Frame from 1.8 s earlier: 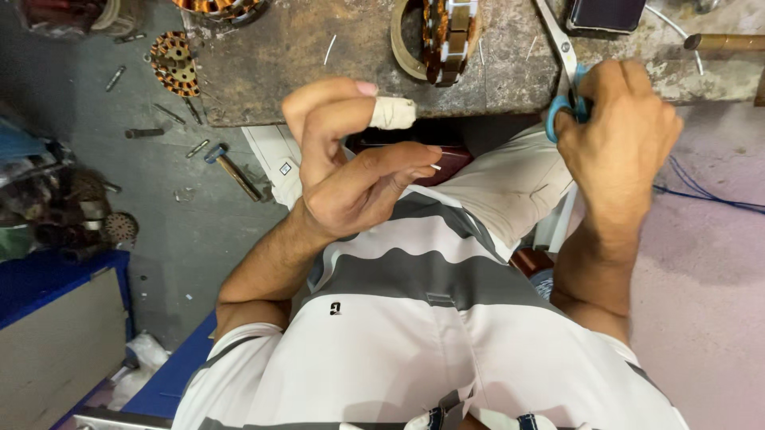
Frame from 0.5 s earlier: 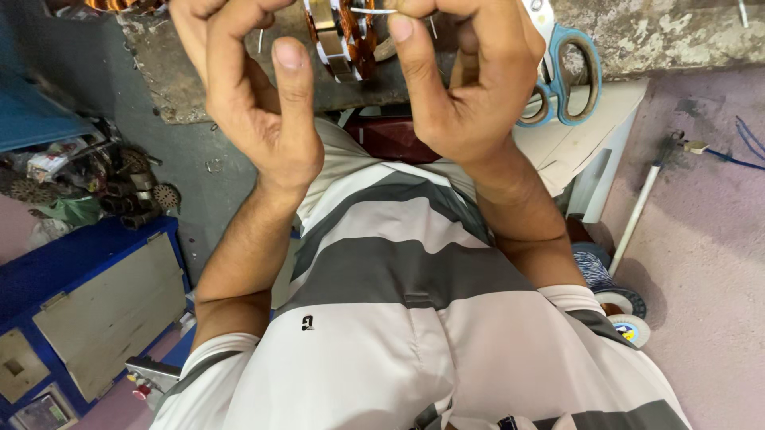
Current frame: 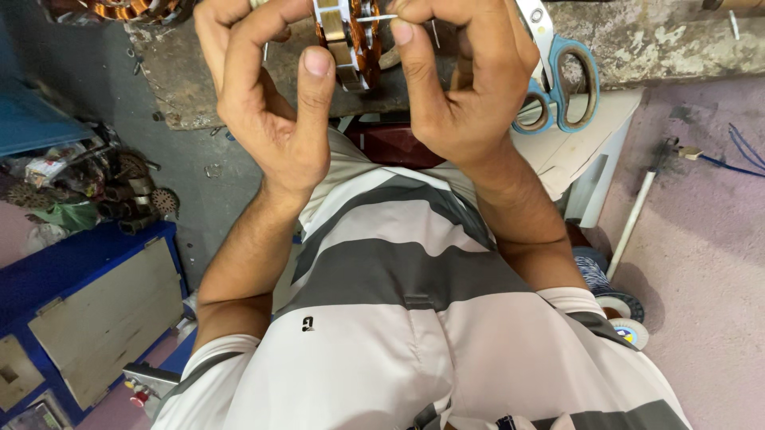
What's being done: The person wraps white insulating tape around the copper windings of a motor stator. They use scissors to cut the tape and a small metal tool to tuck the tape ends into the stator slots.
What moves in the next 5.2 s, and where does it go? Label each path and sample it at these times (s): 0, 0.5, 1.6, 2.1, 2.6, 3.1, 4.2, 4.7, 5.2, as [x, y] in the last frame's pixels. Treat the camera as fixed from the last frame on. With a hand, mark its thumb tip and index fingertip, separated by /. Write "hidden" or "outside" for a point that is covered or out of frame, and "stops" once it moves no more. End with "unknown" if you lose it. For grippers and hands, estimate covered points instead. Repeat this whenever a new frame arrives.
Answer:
left hand: [327, 55]/[306, 14] [329, 55]/[324, 33] [414, 114]/[404, 114] [422, 130]/[443, 101] [442, 159]/[417, 183] [398, 150]/[374, 155] [333, 27]/[322, 11] [344, 20]/[334, 20] [345, 21]/[331, 14]
right hand: [405, 17]/[416, 8] [391, 15]/[403, 13] [418, 26]/outside [435, 134]/[456, 126] [442, 138]/[432, 123] [402, 142]/[412, 121] [436, 13]/[456, 21] [430, 6]/[451, 9] unknown

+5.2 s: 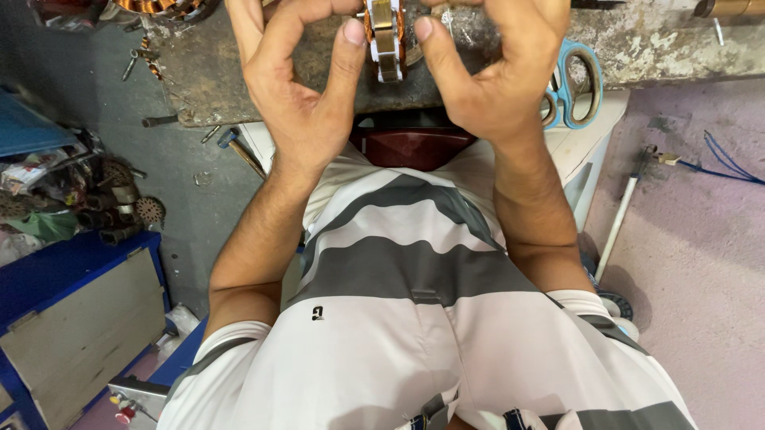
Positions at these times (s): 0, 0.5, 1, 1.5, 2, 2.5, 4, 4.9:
left hand: [364, 22]/[351, 16] [365, 22]/[356, 23] [364, 23]/[353, 25] [365, 24]/[354, 26] [366, 25]/[355, 24] [371, 28]/[356, 25] [371, 32]/[356, 22] [333, 60]/[306, 23]

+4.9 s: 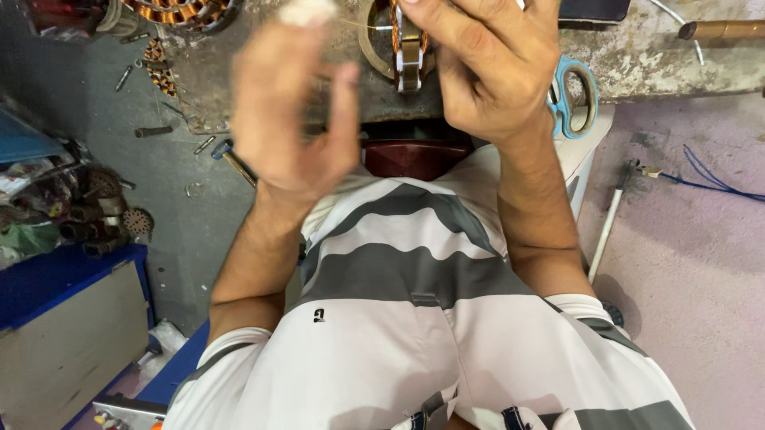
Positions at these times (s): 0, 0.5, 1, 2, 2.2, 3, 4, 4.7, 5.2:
copper-wound motor stator: [410, 45] [399, 38] [396, 38] [407, 43] [407, 43] [407, 43] [388, 33] [397, 26] [396, 21]
short white insulating sleeve: hidden hidden hidden hidden [304, 50] [433, 154] [428, 35] [430, 32] [426, 19]
left hand: [346, 61]/[325, 24] [354, 23]/[350, 23] [362, 24]/[353, 30] [317, 29]/[287, 3] [308, 59]/[286, 46] [417, 186]/[393, 113] [408, 93]/outside [413, 82]/outside [406, 73]/outside
right hand: [462, 25]/[419, 0] [467, 10]/[483, 6] [406, 86]/[445, 33] [473, 80]/[501, 61] [448, 129]/[471, 118] [449, 151]/[457, 139] [439, 49]/[453, 42] [433, 54]/[446, 37] [430, 37]/[440, 26]

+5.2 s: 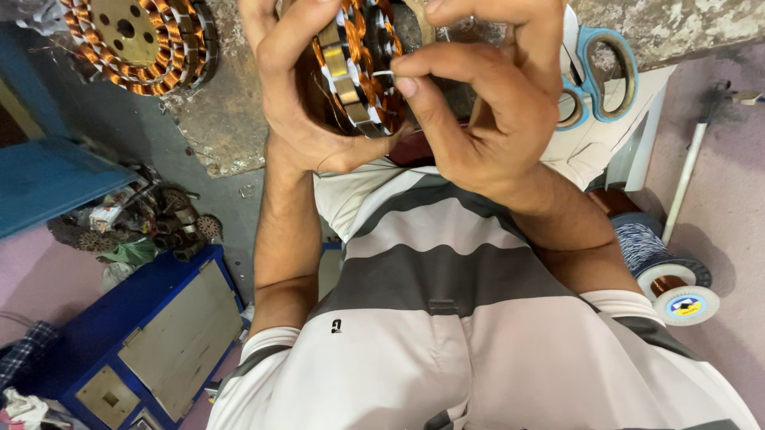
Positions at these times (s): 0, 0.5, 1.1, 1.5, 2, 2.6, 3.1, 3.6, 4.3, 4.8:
copper-wound motor stator: [357, 69] [369, 68] [353, 82] [338, 85] [340, 102] [347, 109] [338, 100] [360, 78] [366, 72] [360, 65]
short white insulating sleeve: [382, 73] [389, 67] [333, 112] stops
left hand: [392, 101]/[327, 7] [400, 106]/[344, 1] [401, 134]/[331, 33] [389, 125]/[375, 95] [392, 150]/[388, 133] [408, 151]/[391, 135] [354, 141]/[325, 85] [320, 66]/[251, 45] [340, 62]/[279, 33] [332, 72]/[325, 46]
right hand: [401, 73]/[408, 63] [408, 59]/[414, 49] [507, 96]/[519, 78] [477, 168]/[463, 164] [424, 192]/[435, 171] [408, 139]/[422, 135] [413, 65]/[426, 65] [411, 49]/[423, 56] [402, 52]/[408, 44] [409, 76]/[400, 34]

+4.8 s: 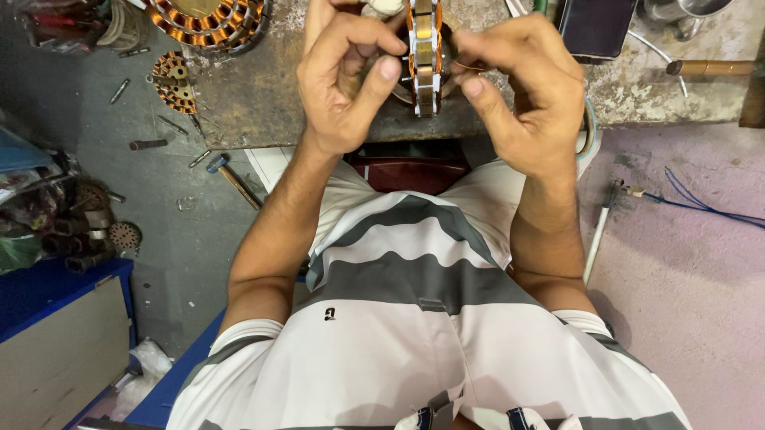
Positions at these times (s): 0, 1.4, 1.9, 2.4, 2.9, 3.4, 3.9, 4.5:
left hand: [394, 61]/[390, 42] [409, 66]/[384, 60] [349, 58]/[326, 37] [398, 61]/[399, 51] [394, 62]/[380, 63] [384, 71]/[400, 53] [389, 106]/[362, 52] [349, 78]/[336, 79]
right hand: [466, 71]/[469, 38] [469, 53]/[433, 19] [475, 48]/[433, 21] [463, 41]/[429, 18] [473, 44]/[428, 21] [465, 41]/[429, 23] [464, 44]/[429, 17] [465, 50]/[426, 19]

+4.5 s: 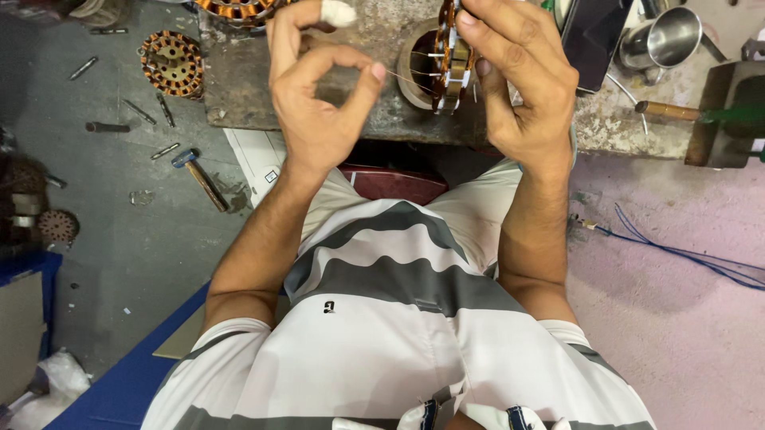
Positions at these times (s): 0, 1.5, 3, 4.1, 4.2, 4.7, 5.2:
copper-wound motor stator: [451, 57] [473, 41] [484, 83] [483, 69] [482, 67] [486, 59] [486, 57]
left hand: [375, 68]/[363, 68] [463, 109]/[465, 7] [485, 154]/[495, 68] [466, 91]/[491, 48] [468, 91]/[492, 48] [468, 92]/[490, 41] [468, 89]/[489, 40]
right hand: [490, 58]/[468, 20] [487, 84]/[487, 69] [549, 128]/[540, 124] [478, 124]/[498, 99] [473, 130]/[499, 95] [504, 101]/[512, 99] [508, 107]/[518, 106]

